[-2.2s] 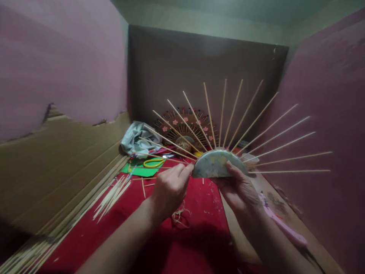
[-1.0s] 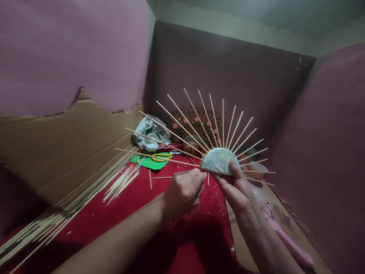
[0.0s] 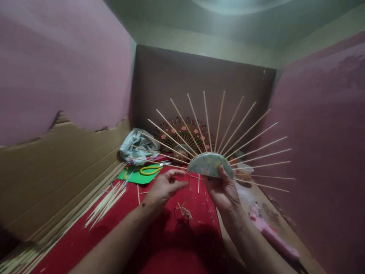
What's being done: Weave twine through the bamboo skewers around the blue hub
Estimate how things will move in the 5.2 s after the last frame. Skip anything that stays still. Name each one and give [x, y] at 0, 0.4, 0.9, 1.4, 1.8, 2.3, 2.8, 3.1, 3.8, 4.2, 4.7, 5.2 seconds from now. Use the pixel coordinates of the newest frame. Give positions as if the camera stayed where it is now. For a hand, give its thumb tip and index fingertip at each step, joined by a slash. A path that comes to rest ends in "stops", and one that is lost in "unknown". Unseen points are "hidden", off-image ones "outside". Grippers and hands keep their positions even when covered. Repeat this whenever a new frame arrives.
blue semicircular hub with radiating bamboo skewers: [210, 165] [202, 172] [195, 172] [192, 179] [192, 181] [207, 169] [197, 178] [203, 173] [204, 172] [213, 166] [214, 173] [214, 182]
short bamboo stick: [145, 193] [145, 193] [145, 193] [145, 193] [145, 193] [145, 193] [145, 193] [145, 193] [145, 193] [145, 193] [163, 195] [223, 171]
left hand: [189, 183]/[187, 178] [190, 176]/[185, 185] [185, 177]/[177, 186] [191, 183]/[182, 193] [189, 186]/[182, 195] [197, 186]/[198, 192] [209, 203]/[205, 227] [199, 205]/[201, 193] [204, 210]/[205, 221] [168, 196]/[170, 190] [157, 199]/[160, 204] [218, 169]/[219, 173]
right hand: [218, 164]/[218, 159] [208, 174]/[208, 169] [212, 175]/[210, 169] [212, 180]/[209, 170] [202, 197]/[201, 195] [217, 174]/[211, 168] [210, 174]/[201, 171] [216, 171]/[209, 169] [208, 174]/[202, 173] [217, 167]/[216, 167] [216, 174]/[214, 175] [211, 189]/[205, 193]

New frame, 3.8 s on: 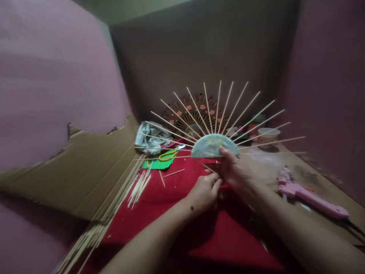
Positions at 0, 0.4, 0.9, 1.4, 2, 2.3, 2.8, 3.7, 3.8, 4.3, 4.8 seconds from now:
blue semicircular hub with radiating bamboo skewers: [214, 147] [223, 138] [226, 146] [226, 155] [228, 157] [230, 156] stops
short bamboo stick: [173, 173] [173, 173] [182, 175] [224, 142] [220, 144] [222, 143] [227, 137] stops
left hand: [223, 183]/[225, 192] [186, 175]/[187, 170] [176, 179]/[181, 183] [220, 141]/[223, 144] [220, 143]/[217, 144] [221, 142]/[219, 145] [234, 136]/[233, 138] [242, 144]/[236, 146] stops
right hand: [219, 148]/[213, 148] [228, 139]/[227, 138] [228, 147]/[226, 148] [224, 162]/[218, 168] [222, 163]/[214, 161] [224, 162]/[214, 156] [224, 161]/[217, 163] [227, 161]/[223, 169] [227, 161]/[223, 168] [227, 161]/[222, 164] [225, 162]/[220, 167]

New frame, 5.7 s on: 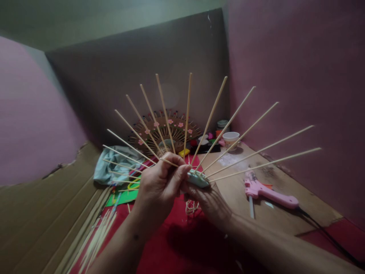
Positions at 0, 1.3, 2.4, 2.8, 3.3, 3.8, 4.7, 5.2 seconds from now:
blue semicircular hub with radiating bamboo skewers: [192, 177] [195, 178] [193, 178] [193, 177] [193, 177] [196, 179] [199, 185] [204, 183]
short bamboo stick: [175, 164] [178, 165] [177, 163] [175, 163] [175, 164] [179, 168] [188, 170] [188, 174]
left hand: [189, 166]/[186, 170] [193, 166]/[189, 170] [189, 162]/[185, 167] [189, 162]/[184, 167] [190, 164]/[186, 168] [193, 168]/[190, 171] [198, 176]/[196, 177] [205, 179]/[204, 181]
right hand: [185, 185]/[183, 193] [188, 185]/[188, 194] [186, 184]/[181, 188] [186, 185]/[182, 186] [187, 185]/[186, 194] [187, 187]/[187, 194] [187, 184]/[191, 194] [188, 186]/[190, 201]

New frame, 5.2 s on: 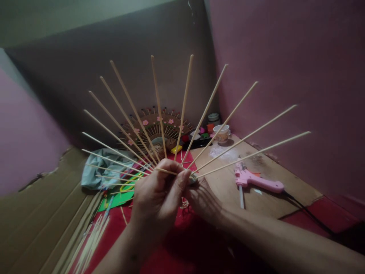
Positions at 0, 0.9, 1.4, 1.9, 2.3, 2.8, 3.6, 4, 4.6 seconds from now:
blue semicircular hub with radiating bamboo skewers: [191, 179] [182, 176] [176, 174] [178, 176] stops
short bamboo stick: [170, 172] [177, 173] [133, 168] [143, 164] [147, 164] [148, 164] [150, 165] [152, 163] [149, 162]
left hand: [188, 175]/[188, 177] [188, 176]/[188, 178] [160, 166]/[159, 172] [162, 162]/[158, 167] [166, 162]/[163, 167] [166, 163]/[164, 168] [168, 164]/[166, 168] [167, 164]/[164, 167] [166, 161]/[161, 166]

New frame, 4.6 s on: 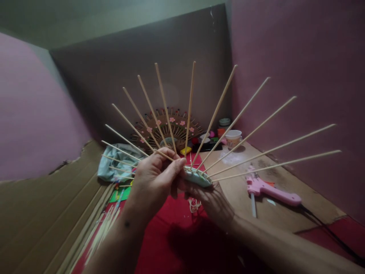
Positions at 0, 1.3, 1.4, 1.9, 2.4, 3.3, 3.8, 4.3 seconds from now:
short bamboo stick: [170, 158] [170, 158] [170, 158] [166, 156] [174, 160] hidden hidden [57, 190]
right hand: [186, 184]/[179, 184] [186, 183]/[178, 181] [186, 183]/[178, 181] [187, 182]/[181, 188] [187, 181]/[184, 187] [195, 189]/[184, 184] stops

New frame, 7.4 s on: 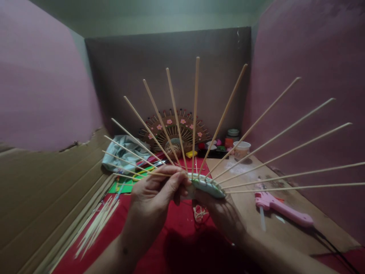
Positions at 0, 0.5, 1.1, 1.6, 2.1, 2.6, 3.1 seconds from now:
short bamboo stick: [164, 175] [164, 165] [169, 168] [172, 168] [170, 159] [173, 160] [167, 162]
left hand: [183, 173]/[185, 174] [183, 164]/[184, 167] [186, 168]/[188, 172] [186, 169]/[188, 174] [186, 159]/[189, 166] [189, 161]/[191, 167] [181, 160]/[183, 166]

